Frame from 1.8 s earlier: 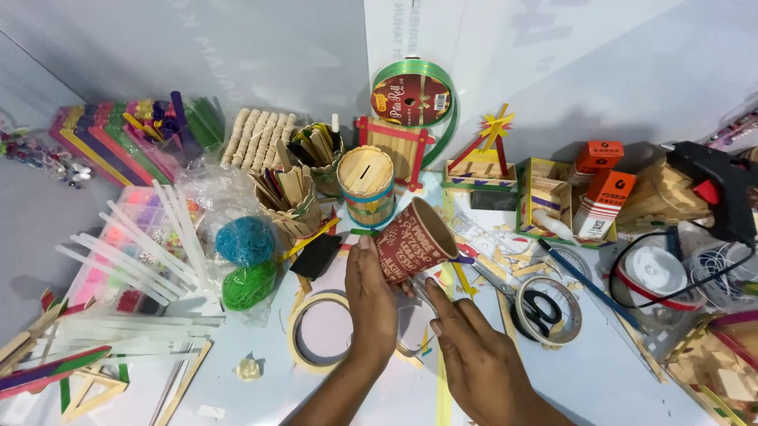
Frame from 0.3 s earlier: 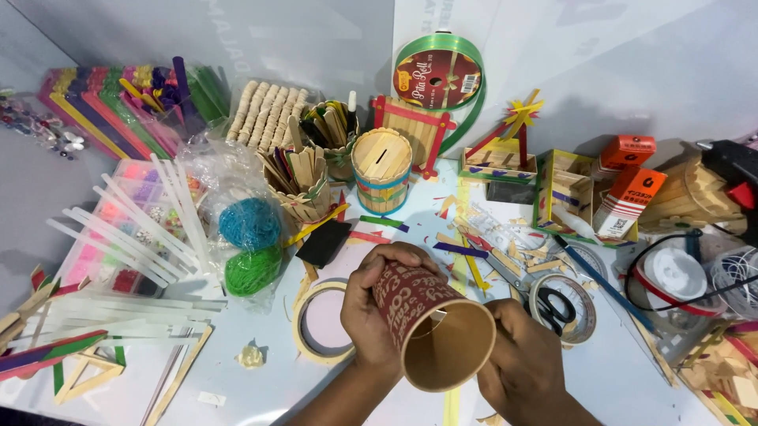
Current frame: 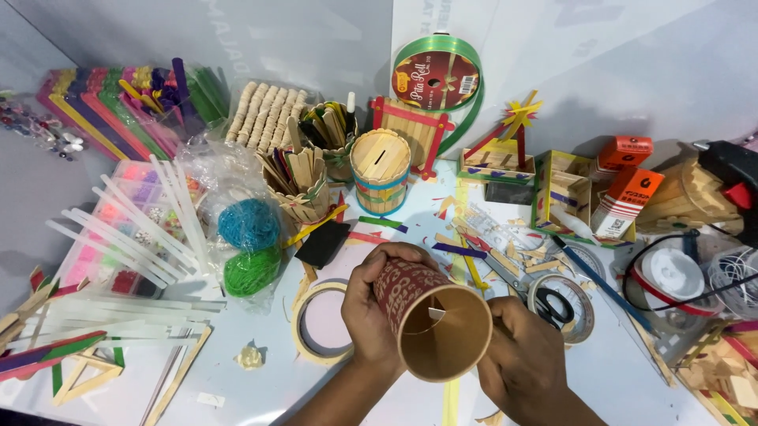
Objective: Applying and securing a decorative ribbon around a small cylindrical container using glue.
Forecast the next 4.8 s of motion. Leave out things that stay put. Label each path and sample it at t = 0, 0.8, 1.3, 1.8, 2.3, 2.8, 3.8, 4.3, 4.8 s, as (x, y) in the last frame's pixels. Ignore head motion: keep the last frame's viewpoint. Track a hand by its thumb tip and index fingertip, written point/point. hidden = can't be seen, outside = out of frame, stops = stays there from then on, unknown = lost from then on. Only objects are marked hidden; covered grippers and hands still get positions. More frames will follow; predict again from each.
red printed paper coffee cup: (431, 317) (457, 248) (458, 247) (450, 239) (451, 240) (454, 243) (456, 244) (463, 243) (464, 248)
yellow craft knife: hidden (478, 288) (484, 303) (477, 282) (473, 281) (476, 285) (479, 286) (487, 293) (476, 276)
left hand: (380, 260)/(414, 263) (421, 238)/(426, 245) (452, 281)/(444, 233) (449, 273)/(429, 230) (450, 275)/(430, 229) (452, 278)/(432, 232) (452, 277)/(432, 229) (450, 275)/(446, 238) (448, 281)/(438, 228)
right hand: (475, 334)/(472, 319) (478, 303)/(470, 268) (479, 318)/(474, 271) (484, 322)/(483, 271) (481, 319)/(480, 269) (483, 328)/(484, 275) (485, 332)/(486, 280) (493, 322)/(489, 273) (492, 329)/(485, 277)

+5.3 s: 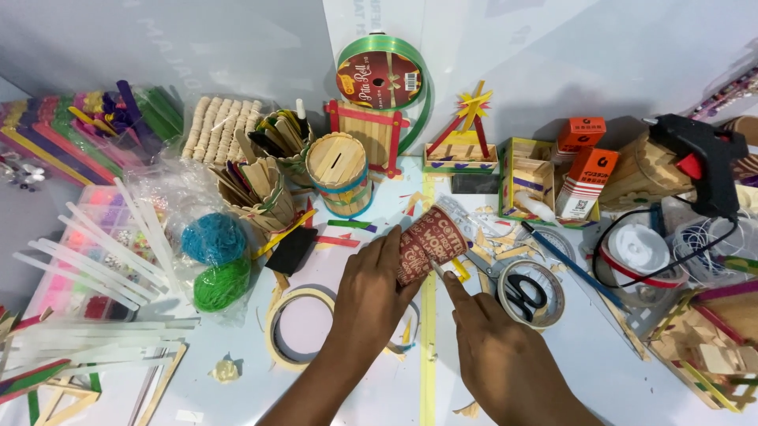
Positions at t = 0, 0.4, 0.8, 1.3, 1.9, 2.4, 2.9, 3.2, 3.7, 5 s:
red printed paper coffee cup: (429, 243) (428, 242) (429, 244) (426, 242) (425, 229) (426, 228) (419, 234) (404, 240) (402, 246) (413, 256)
yellow craft knife: (441, 272) (439, 271) (442, 275) (438, 274) (436, 272) (434, 269) (456, 276) (436, 274) (436, 296) (440, 290)
left hand: (418, 278)/(398, 225) (420, 277)/(398, 225) (418, 278)/(397, 224) (420, 284)/(399, 216) (448, 231)/(405, 232) (435, 216)/(403, 170) (421, 274)/(391, 260) (413, 270)/(404, 261) (415, 272)/(409, 270) (424, 284)/(415, 284)
right hand: (457, 322)/(448, 273) (455, 318)/(447, 267) (462, 328)/(450, 276) (458, 323)/(449, 273) (456, 320)/(444, 273) (469, 319)/(446, 268) (471, 303)/(471, 268) (462, 302)/(451, 271) (440, 320)/(439, 276) (452, 324)/(448, 282)

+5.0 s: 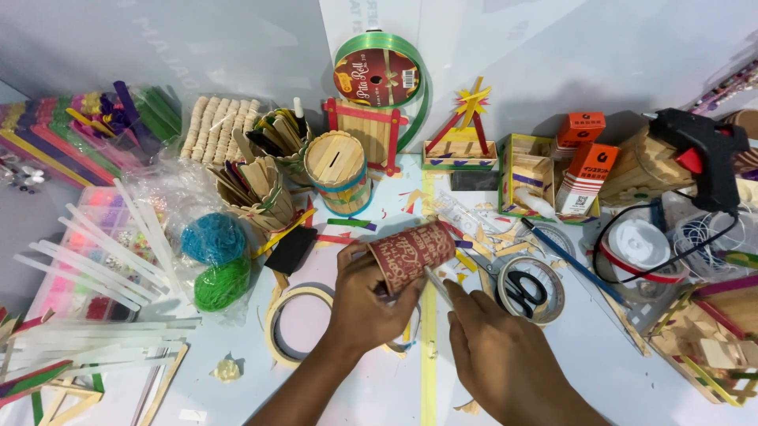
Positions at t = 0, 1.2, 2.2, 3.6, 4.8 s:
left hand: (424, 282)/(415, 282) (421, 275)/(419, 263) stops
right hand: (452, 321)/(448, 279) (449, 321)/(447, 284) (456, 327)/(451, 291) (459, 328)/(456, 290) (453, 331)/(452, 296)

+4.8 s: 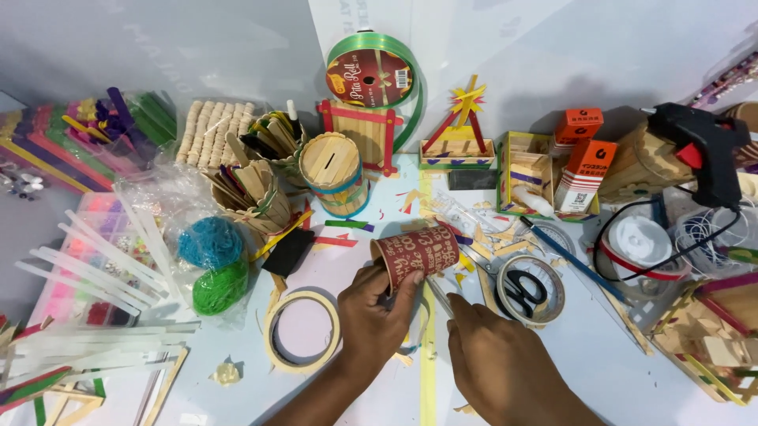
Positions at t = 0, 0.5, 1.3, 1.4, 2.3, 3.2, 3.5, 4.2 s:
yellow craft knife: (441, 296) (442, 294) (442, 294) (441, 294) (446, 295) (468, 301) (466, 308) (471, 315)
right hand: (451, 332)/(450, 296) (452, 327)/(450, 296) (455, 328)/(453, 290) (453, 330)/(452, 295) (456, 327)/(455, 298) (459, 308)/(459, 289) (437, 302)/(433, 279) (440, 303)/(428, 277)

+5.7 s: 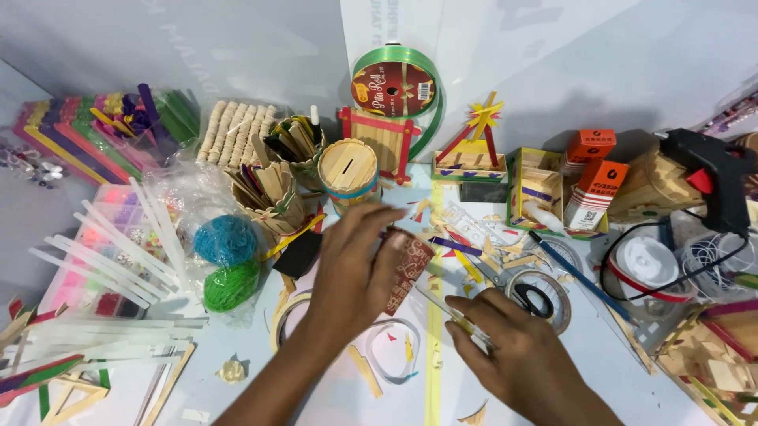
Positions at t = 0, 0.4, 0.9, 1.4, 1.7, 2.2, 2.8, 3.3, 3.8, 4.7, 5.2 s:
red printed paper coffee cup: (405, 265) (403, 258) (418, 255) (418, 244) stops
yellow craft knife: (459, 319) (449, 316) (453, 310) (447, 302) (444, 292) (445, 284) (457, 298) (454, 298) (448, 290) (440, 288) (438, 292)
left hand: (398, 240)/(406, 213) (406, 297)/(375, 244) (409, 291)/(389, 246) (409, 257)/(391, 247) (400, 239)/(383, 253) (398, 240)/(395, 244) (395, 240)/(390, 230) (397, 242)/(393, 240) (402, 244)/(392, 231) (419, 243)/(397, 228) (410, 237)/(390, 229)
right hand: (451, 328)/(446, 300) (442, 329)/(439, 300) (453, 327)/(453, 297) (444, 320)/(446, 289) (443, 307)/(444, 279) (446, 302)/(448, 271) (456, 315)/(457, 280) (453, 314)/(454, 279) (449, 308)/(449, 277) (448, 314)/(447, 286) (446, 319)/(445, 289)

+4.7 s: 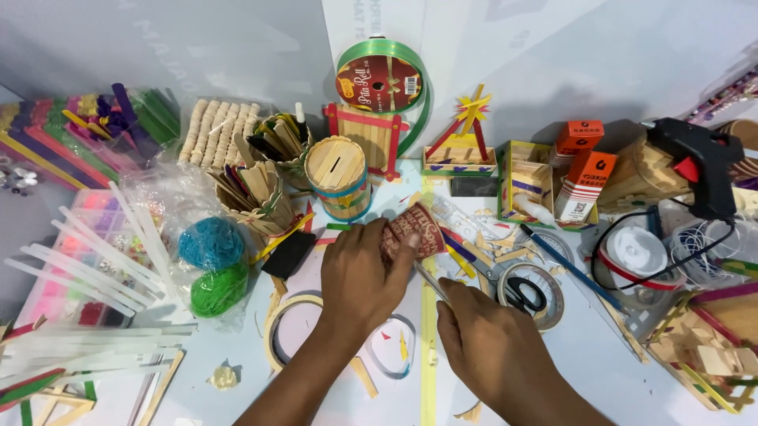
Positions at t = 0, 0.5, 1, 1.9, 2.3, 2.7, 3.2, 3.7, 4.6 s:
red printed paper coffee cup: (412, 234) (407, 235) (416, 241) (406, 244) (405, 244) (406, 244) (411, 249) (415, 241) (385, 240)
yellow craft knife: (434, 284) (432, 288) (442, 294) (429, 293) (424, 290) (426, 290) (428, 290) (449, 281) (458, 244)
left hand: (412, 239)/(389, 224) (402, 233)/(381, 226) (402, 251)/(409, 239) (394, 236)/(388, 247) (394, 236)/(388, 248) (394, 234)/(388, 244) (398, 235)/(392, 246) (414, 271)/(403, 215) (380, 276)/(384, 223)
right hand: (442, 310)/(440, 282) (440, 316)/(439, 285) (446, 311)/(441, 282) (437, 323)/(436, 288) (432, 321)/(433, 287) (433, 322)/(435, 292) (435, 322)/(438, 292) (455, 303)/(454, 272) (476, 268)/(469, 266)

